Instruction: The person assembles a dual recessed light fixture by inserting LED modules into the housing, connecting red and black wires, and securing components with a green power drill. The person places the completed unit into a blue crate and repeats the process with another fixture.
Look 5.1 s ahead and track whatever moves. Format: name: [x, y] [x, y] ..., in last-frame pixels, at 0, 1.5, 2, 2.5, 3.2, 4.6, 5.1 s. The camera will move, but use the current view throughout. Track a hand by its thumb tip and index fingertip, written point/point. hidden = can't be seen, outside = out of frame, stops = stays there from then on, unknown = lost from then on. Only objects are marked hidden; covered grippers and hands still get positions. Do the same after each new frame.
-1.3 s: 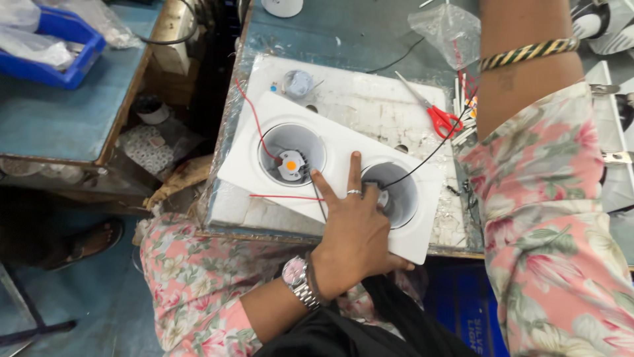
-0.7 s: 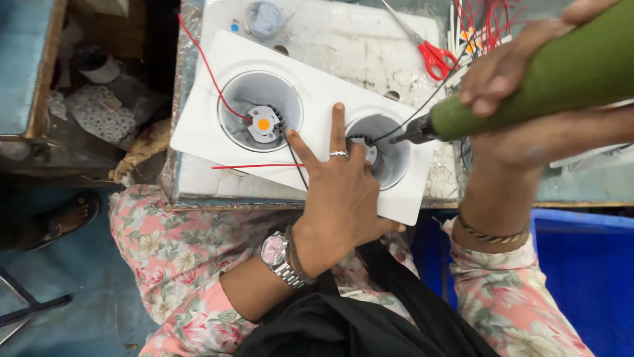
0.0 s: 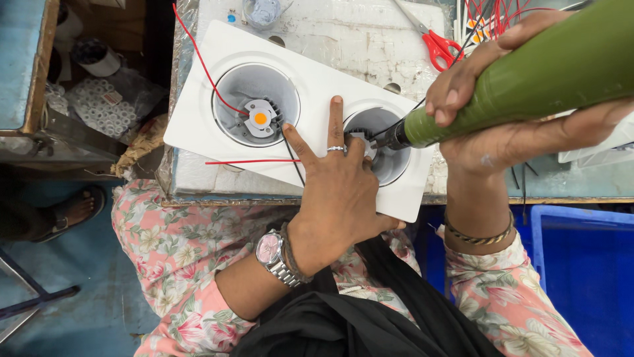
white dual recessed light fixture: [302, 123] [344, 132] [347, 134] [345, 148] [331, 144] [305, 140] [303, 134]
green power screwdriver: [520, 84] hidden hidden hidden hidden hidden [496, 20]
left hand: [397, 227]/[350, 193] [405, 223]/[379, 164] [407, 221]/[379, 162] [407, 247]/[378, 176] [342, 180]/[327, 135] [323, 162]/[321, 126] [323, 164]/[322, 128]

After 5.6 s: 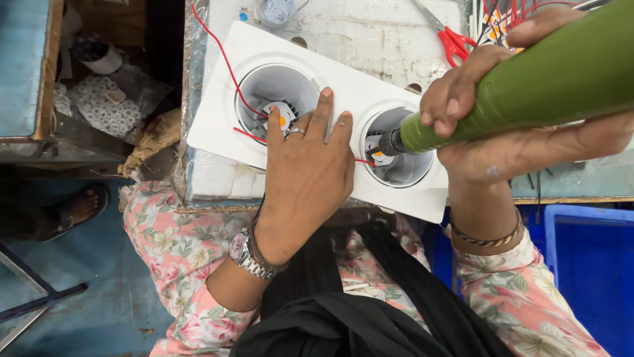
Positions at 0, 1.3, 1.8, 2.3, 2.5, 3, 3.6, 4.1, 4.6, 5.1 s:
white dual recessed light fixture: [325, 124] [325, 124] [325, 124] [325, 124] [325, 124] [338, 120] [338, 145] [333, 138] [321, 137] [321, 134]
green power screwdriver: [520, 91] [517, 105] [520, 105] [529, 114] [542, 114] [618, 78] hidden hidden hidden hidden
left hand: [346, 150]/[343, 112] [347, 152]/[345, 113] [347, 152]/[345, 113] [345, 157]/[340, 118] [345, 159]/[340, 119] [405, 86]/[387, 30] [400, 109]/[340, 92] [397, 104]/[341, 89] [391, 104]/[338, 92] [390, 99]/[335, 81]
right hand: outside/[511, 55] outside/[517, 67] outside/[524, 67] outside/[505, 82] [631, 165]/[496, 88] outside/[509, 51] [548, 9]/[542, 3] [408, 135]/[408, 117] [498, 156]/[498, 151] [409, 141]/[414, 132]

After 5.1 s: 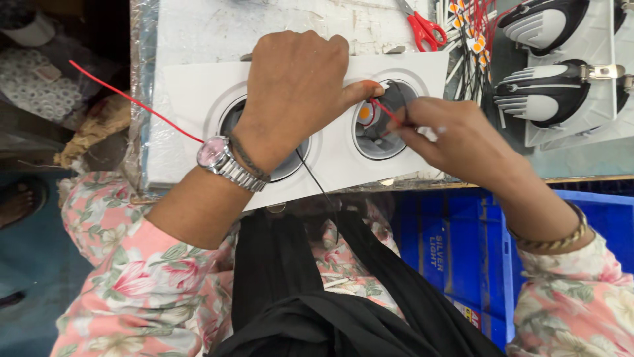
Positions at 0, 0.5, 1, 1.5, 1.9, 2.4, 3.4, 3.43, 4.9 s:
white dual recessed light fixture: [312, 129] [309, 132] [309, 133] [310, 133] [309, 133] [310, 133] [314, 130] [315, 131] [340, 125]
left hand: [381, 93]/[324, 75] [382, 94]/[325, 77] [382, 94]/[327, 76] [382, 96]/[327, 79] [382, 94]/[327, 78] [383, 94]/[329, 76] [377, 88]/[320, 67] [378, 87]/[320, 66] [335, 85]/[295, 55]
right hand: [399, 136]/[403, 127] [399, 132]/[392, 129] [397, 131]/[388, 125] [395, 134]/[386, 130] [393, 137]/[379, 131] [395, 137]/[381, 136] [382, 139]/[385, 134] [380, 138]/[383, 132] [446, 197]/[449, 187]

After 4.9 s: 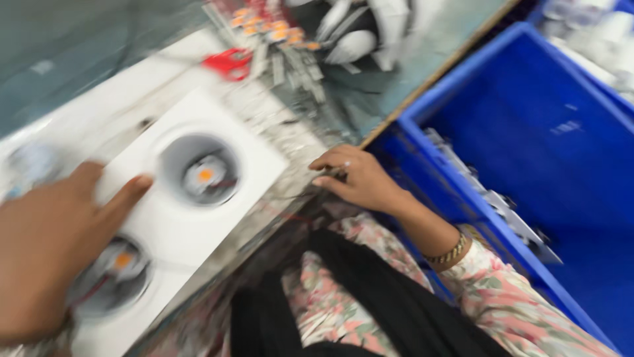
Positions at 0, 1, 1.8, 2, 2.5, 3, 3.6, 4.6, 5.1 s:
white dual recessed light fixture: [158, 223] [86, 225] [86, 242] [88, 246] [101, 234] [116, 221] [117, 221] [112, 214] [85, 220]
left hand: [138, 191]/[88, 194] [64, 269]/[6, 275] [70, 294]/[25, 276] [59, 301]/[21, 280] [63, 292]/[30, 273] [73, 286]/[45, 267] [81, 282]/[48, 266] [41, 277]/[34, 262] [13, 280]/[13, 262]
right hand: [319, 184]/[319, 172] [168, 259]/[150, 245] [145, 275]/[136, 264] [177, 259]/[166, 251] [270, 253]/[273, 248] [152, 280]/[149, 277] [158, 277]/[142, 270] [148, 294]/[146, 285] [130, 285]/[129, 283]

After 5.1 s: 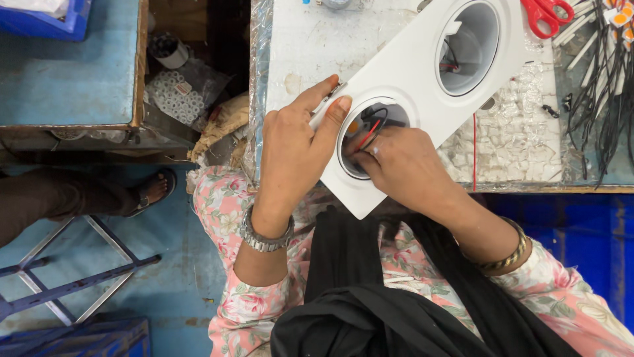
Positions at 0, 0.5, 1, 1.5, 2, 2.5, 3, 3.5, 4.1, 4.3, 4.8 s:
white dual recessed light fixture: [421, 91] [408, 72] [404, 42] [402, 55] [403, 49] [419, 62] [430, 74] [440, 76] [459, 13] [479, 10] [499, 37]
left hand: [349, 96]/[334, 77] [321, 66]/[315, 49] [315, 34]/[319, 10] [315, 57]/[320, 30] [313, 53]/[317, 29] [339, 85]/[351, 53] [360, 109]/[362, 69] [349, 111]/[352, 76] [384, 20]/outside [402, 22]/outside [425, 89]/[441, 56]
right hand: [356, 157]/[355, 154] [353, 147]/[357, 135] [362, 163]/[358, 171] [364, 225]/[368, 224] [367, 230]/[367, 225] [380, 172]/[370, 161] [393, 188]/[392, 180] [393, 194]/[396, 174] [466, 120]/[463, 113] [478, 120]/[485, 108] [476, 142]/[461, 141]

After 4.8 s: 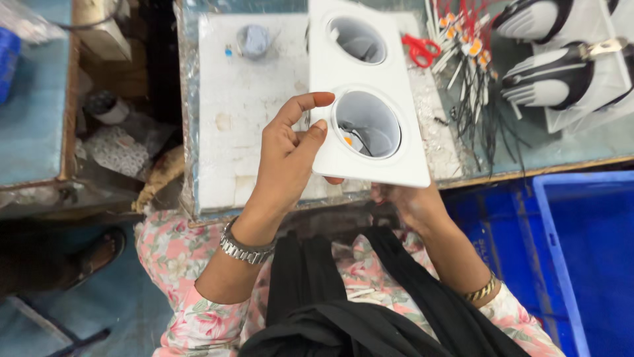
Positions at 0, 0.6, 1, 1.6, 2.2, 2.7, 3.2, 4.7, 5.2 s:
white dual recessed light fixture: [363, 81] [374, 116] [338, 89] [307, 95] stops
small white wire sleeve: hidden hidden hidden hidden hidden hidden [393, 207] [364, 206] [330, 202]
left hand: [324, 123]/[333, 98] [320, 171]/[327, 160] [261, 137]/[259, 126] [297, 216]/[299, 214] [326, 217]/[329, 215] [332, 221]/[335, 220] [335, 190]/[333, 188] [349, 199]/[352, 193] [294, 185]/[312, 194]
right hand: [388, 163]/[378, 164] [377, 236]/[367, 228] [368, 234]/[360, 241] [337, 228]/[339, 244] [449, 155]/[438, 151] [478, 68]/[479, 71] [398, 208]/[391, 204] [374, 211]/[372, 204] [345, 208]/[344, 195]

